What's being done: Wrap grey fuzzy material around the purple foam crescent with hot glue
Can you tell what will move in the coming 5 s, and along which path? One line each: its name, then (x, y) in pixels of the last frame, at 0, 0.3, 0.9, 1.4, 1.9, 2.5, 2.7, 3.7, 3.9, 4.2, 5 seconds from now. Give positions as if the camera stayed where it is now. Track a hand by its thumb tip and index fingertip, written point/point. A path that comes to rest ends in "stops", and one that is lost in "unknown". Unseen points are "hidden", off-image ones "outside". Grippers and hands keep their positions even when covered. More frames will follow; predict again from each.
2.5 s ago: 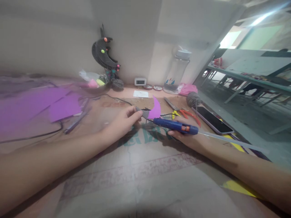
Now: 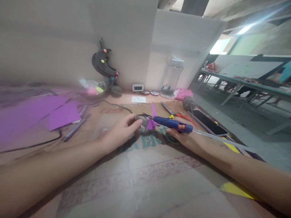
blue hot glue gun: (173, 124) (183, 111) (173, 105) (150, 90) (148, 93) stops
purple foam crescent with grey-wrapped tip: (151, 122) (154, 117) (158, 123) (157, 123) (152, 115) (150, 111) (149, 111) (154, 112) (154, 112) (150, 110) (154, 124)
grey yarn strand: hidden (172, 140) (172, 140) (172, 140) (172, 140) (145, 126) (147, 125) (157, 129) (156, 130) (150, 128) (150, 132)
left hand: (143, 120)/(139, 127) (141, 117)/(138, 125) (144, 121)/(140, 129) (145, 121)/(140, 129) (139, 115)/(136, 123) (137, 113)/(134, 121) (137, 112)/(134, 121) (142, 120)/(141, 125) (145, 123)/(146, 126) (142, 119)/(145, 123) (148, 134)/(148, 130)
right hand: (165, 128)/(171, 129) (178, 114)/(174, 122) (172, 108)/(170, 115) (149, 94)/(150, 93) (156, 96)/(155, 93) (146, 139)/(147, 134) (151, 130)/(148, 133) (155, 118)/(154, 126) (155, 118)/(155, 127) (147, 132)/(143, 125) (153, 135)/(151, 138)

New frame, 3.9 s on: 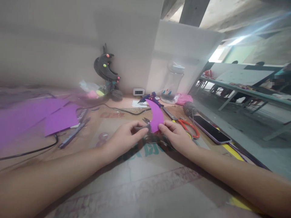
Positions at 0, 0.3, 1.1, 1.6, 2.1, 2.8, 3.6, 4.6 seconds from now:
purple foam crescent with grey-wrapped tip: (156, 117) (153, 116) (157, 131) (157, 139) (157, 138) (157, 137) (151, 147) (152, 145)
grey yarn strand: (159, 137) (154, 135) (153, 140) (156, 135) (159, 134) (157, 140) (152, 142) (154, 139)
left hand: (148, 129)/(148, 132) (145, 125)/(147, 129) (151, 141)/(151, 137) (153, 145)/(150, 138) (152, 143)/(149, 139) (152, 143)/(148, 138) (141, 135)/(144, 137) (149, 130)/(141, 140)
right hand: (158, 124)/(158, 133) (150, 138)/(145, 131) (156, 142)/(154, 146) (159, 132)/(156, 136) (160, 128)/(162, 134) (161, 137)/(160, 138) (156, 140)/(156, 142) (157, 137)/(157, 139)

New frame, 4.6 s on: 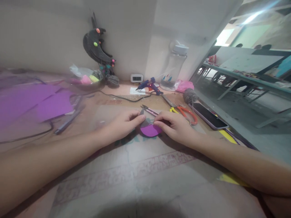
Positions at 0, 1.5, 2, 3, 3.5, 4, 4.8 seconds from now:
purple foam crescent with grey-wrapped tip: (150, 130) (151, 136) (154, 130) (150, 117) (157, 114) stops
grey yarn strand: (151, 125) (153, 122) (159, 116) (166, 118) hidden hidden hidden
left hand: (147, 116)/(139, 126) (148, 121)/(138, 128) (148, 114)/(144, 124) (140, 104)/(132, 116) (149, 118)/(148, 119) (146, 114)/(141, 121) (142, 107)/(141, 116)
right hand: (155, 123)/(155, 125) (155, 119)/(155, 123) (160, 108)/(161, 113) (167, 112)/(160, 117) (156, 114)/(160, 129) (153, 119)/(151, 132) (156, 116)/(155, 126)

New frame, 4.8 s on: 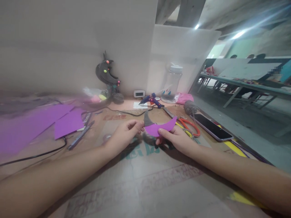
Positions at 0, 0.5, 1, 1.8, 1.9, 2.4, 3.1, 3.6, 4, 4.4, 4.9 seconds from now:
purple foam crescent with grey-wrapped tip: (156, 129) (155, 132) (158, 127) (157, 129) (156, 129) (160, 125) (164, 121) (160, 122) (159, 121) (159, 123) (156, 130)
left hand: (145, 122)/(144, 130) (142, 119)/(143, 129) (145, 123)/(144, 128) (147, 127)/(147, 131) (147, 127)/(147, 132) (145, 127)/(147, 127) (147, 126)/(145, 130) (160, 195)/(166, 190) (168, 190)/(175, 195) (150, 132)/(146, 147) (150, 131)/(149, 136)
right hand: (157, 130)/(157, 139) (156, 132)/(157, 144) (159, 127)/(160, 141) (157, 129)/(159, 142) (157, 129)/(160, 142) (160, 124)/(162, 138) (164, 121)/(163, 135) (161, 121)/(160, 132) (161, 121)/(160, 131) (161, 124)/(160, 134) (156, 130)/(159, 142)

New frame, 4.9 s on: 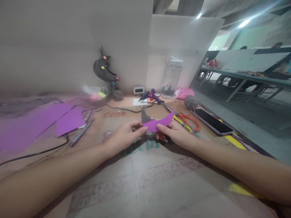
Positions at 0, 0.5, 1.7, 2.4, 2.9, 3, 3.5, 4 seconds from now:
purple foam crescent with grey-wrapped tip: (155, 125) (157, 125) (149, 131) (150, 133) (152, 135) (152, 136) (153, 134) (152, 132)
grey yarn strand: hidden hidden (152, 128) (153, 131) (153, 132) (152, 133) (155, 137) (154, 138)
left hand: (150, 127)/(148, 131) (150, 128)/(146, 132) (142, 120)/(141, 125) (143, 122)/(141, 126) (145, 125)/(142, 129) (145, 125)/(142, 129) (146, 125)/(144, 128) (145, 123)/(143, 127)
right hand: (155, 126)/(158, 137) (156, 127)/(159, 127) (154, 131)/(153, 122) (154, 133)/(155, 131) (154, 132)/(151, 129) (154, 132)/(153, 130) (156, 126)/(155, 123) (155, 128)/(161, 136)

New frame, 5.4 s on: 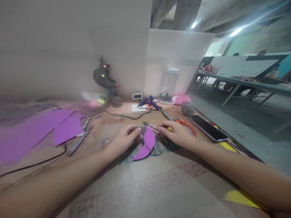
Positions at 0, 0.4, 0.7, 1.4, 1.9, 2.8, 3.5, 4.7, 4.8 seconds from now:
blue hot glue gun: (148, 102) (148, 102) (147, 102) (167, 114) (161, 116) (160, 131) stops
purple foam crescent with grey-wrapped tip: (149, 141) (149, 143) (147, 142) (146, 138) (142, 135) (141, 138) stops
left hand: (142, 128)/(139, 136) (142, 129)/(139, 136) (141, 127)/(138, 135) (138, 125)/(136, 133) (136, 123)/(134, 131) stops
right hand: (158, 127)/(157, 131) (159, 111)/(158, 105) (149, 105)/(151, 102) (161, 119)/(159, 122) (158, 124)/(158, 124) (156, 138)/(160, 136) (154, 138)/(161, 138) (155, 137)/(162, 138) (156, 136)/(162, 138)

